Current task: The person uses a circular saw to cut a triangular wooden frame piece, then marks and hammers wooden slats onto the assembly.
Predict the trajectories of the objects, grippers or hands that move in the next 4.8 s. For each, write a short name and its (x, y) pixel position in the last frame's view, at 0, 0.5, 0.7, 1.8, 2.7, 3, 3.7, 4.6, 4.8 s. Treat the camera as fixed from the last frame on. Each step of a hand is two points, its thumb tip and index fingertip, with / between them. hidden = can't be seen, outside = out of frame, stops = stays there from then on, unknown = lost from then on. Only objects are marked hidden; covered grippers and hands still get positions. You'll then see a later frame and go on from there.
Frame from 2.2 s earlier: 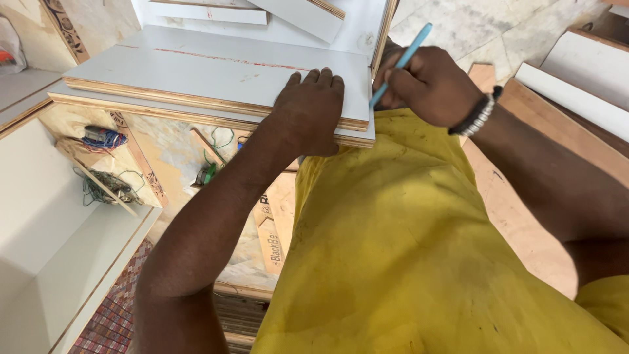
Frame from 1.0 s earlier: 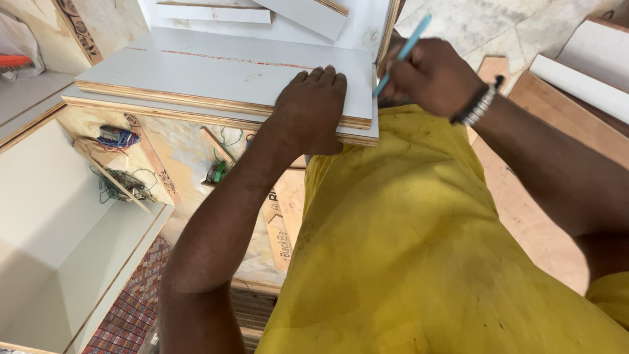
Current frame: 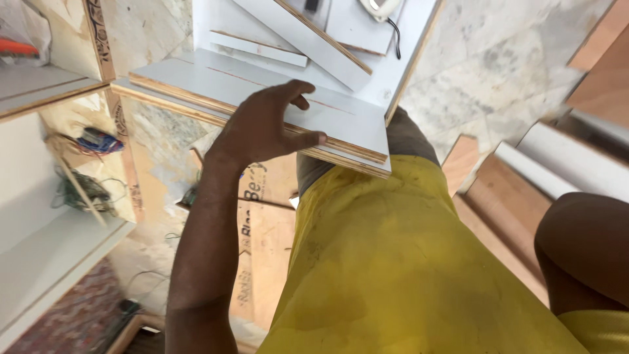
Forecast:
wooden-handled hammer: hidden outside outside (150, 264) (125, 186) (140, 182) (89, 124) (74, 137) (75, 128)
left hand: (323, 141)/(310, 87) (248, 104)/(230, 57) outside (147, 258)/(162, 255) outside outside outside outside outside
right hand: (459, 70)/(456, 57) (441, 118)/(447, 86) (356, 187)/(365, 157) (145, 260)/(175, 207) (127, 166)/(144, 158) (150, 163)/(166, 155) (102, 105)/(124, 103) (68, 104)/(88, 111) (69, 99)/(89, 105)

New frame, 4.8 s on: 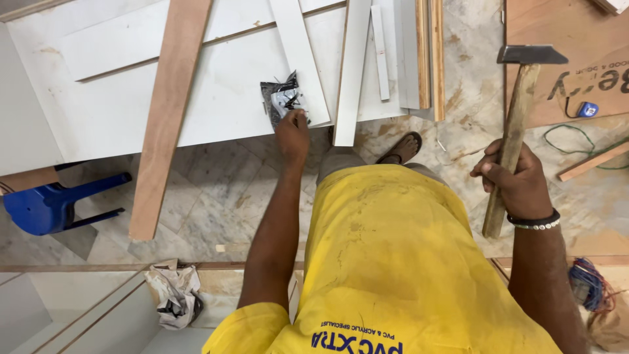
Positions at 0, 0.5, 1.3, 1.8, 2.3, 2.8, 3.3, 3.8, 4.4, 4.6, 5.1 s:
wooden-handled hammer: (513, 133) (452, 130) (405, 123) (478, 159) (488, 143) (486, 145) (465, 138) (491, 127) (491, 130) (500, 133) (467, 153)
left hand: (301, 112)/(301, 110) (294, 107)/(293, 104) (335, 123)/(334, 118) (406, 72)/(410, 67) (433, 75)/(427, 63) (427, 82)/(420, 72) (423, 79)/(420, 74) (438, 69)/(437, 67) (399, 23)/(394, 11) (406, 18)/(394, 2) (456, 33)/outside
right hand: (487, 165)/(489, 151) (422, 165)/(428, 150) (372, 151)/(382, 134) (460, 168)/(457, 158) (481, 153)/(474, 144) (485, 170)/(474, 154) (473, 166)/(464, 149) (485, 154)/(479, 138) (488, 153)/(479, 139) (496, 156)/(482, 145) (460, 174)/(449, 165)

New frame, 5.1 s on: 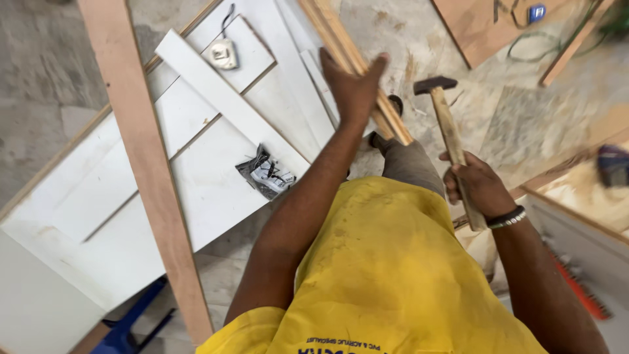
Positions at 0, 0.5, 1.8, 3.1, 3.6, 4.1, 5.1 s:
wooden-handled hammer: (451, 143) (465, 112) (527, 109) (466, 110) (428, 136) (496, 84) outside
left hand: (387, 52)/(315, 45) (361, 62)/(331, 39) (365, 63)/(351, 55) (363, 57)/(356, 67) (364, 61)/(351, 57) (368, 47)/(344, 41) (377, 62)/(328, 58)
right hand: (455, 166)/(441, 159) (467, 143)/(453, 136) (496, 132)/(490, 134) (485, 122)/(476, 123) (471, 124)/(465, 131) (489, 117)/(488, 122) (567, 15)/(558, 24)

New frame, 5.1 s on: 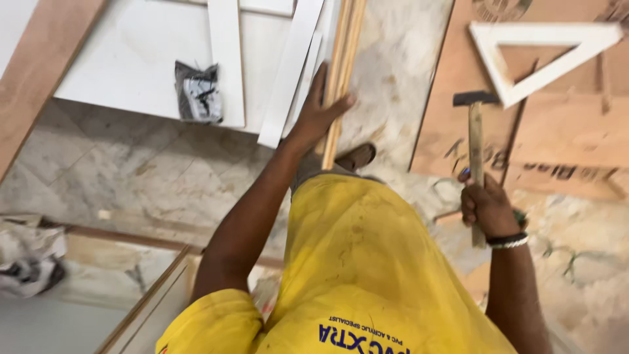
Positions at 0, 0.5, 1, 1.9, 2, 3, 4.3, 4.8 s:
wooden-handled hammer: (477, 157) (513, 89) outside outside outside outside (272, 20) (272, 20)
long brown plywood slat: (41, 67) (41, 67) (41, 67) hidden hidden hidden outside outside
left hand: (350, 93)/(323, 57) (383, 21)/outside outside outside outside outside outside outside
right hand: (469, 180)/(461, 181) (513, 114)/(502, 117) outside outside outside outside outside outside

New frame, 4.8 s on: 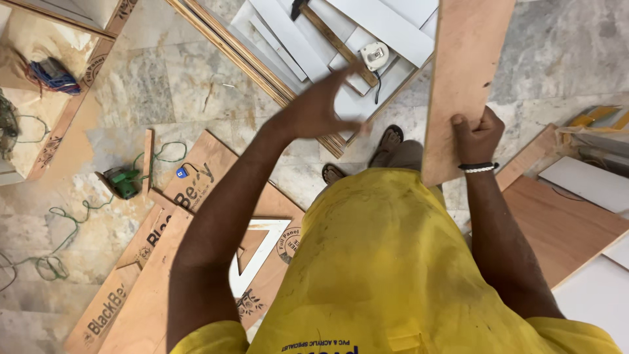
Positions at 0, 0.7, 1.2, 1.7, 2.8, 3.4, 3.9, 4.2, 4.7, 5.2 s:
wooden-handled hammer: (334, 41) (334, 41) (334, 41) (334, 41) (334, 41) (334, 41) (335, 32) (332, 24) (451, 108) (408, 99)
long brown plywood slat: (466, 74) (367, 95) (393, 75) (397, 59) (397, 148) (371, 120) (322, 211) (320, 258) (325, 228) (320, 237)
left hand: (363, 133)/(356, 61) (311, 92)/(319, 123) (379, 109)/(354, 105) (399, 125)/(359, 100) (485, 96)/(440, 78) (474, 41)/(425, 5) (329, 230)/(314, 211) (354, 271)/(353, 254) (339, 249)/(340, 233) (333, 252)/(341, 251)
right hand: (456, 111)/(461, 112) (373, 118)/(372, 100) (376, 117)/(373, 109) (377, 121)/(369, 109) (393, 117)/(379, 111) (388, 95)/(371, 85) (369, 70)/(366, 44) (350, 50)/(356, 43) (465, 109)/(464, 97) (416, 100)/(412, 82)

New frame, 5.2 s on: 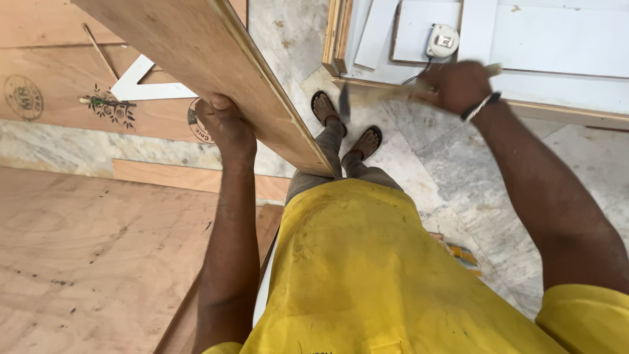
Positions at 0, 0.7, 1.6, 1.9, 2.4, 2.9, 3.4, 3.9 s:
wooden-handled hammer: (408, 90) (401, 96) (389, 116) (395, 119) (403, 82) (408, 66) (406, 102) (397, 134)
long brown plywood slat: (216, 64) (187, 71) (186, 64) (210, 53) (231, 49) (225, 50) (226, 54) (231, 47)
left hand: (216, 100)/(226, 117) (203, 115)/(220, 125) (200, 108)/(217, 122) (214, 93)/(227, 107) (221, 80)/(237, 90) (220, 86)/(236, 91) (222, 88)/(241, 92) (221, 80)/(238, 86)
right hand: (411, 97)/(425, 83) (413, 99)/(418, 76) (410, 124)/(416, 118) (426, 125)/(418, 110) (424, 78)/(399, 76) (430, 63)/(408, 58) (429, 105)/(420, 88) (420, 135)/(419, 120)

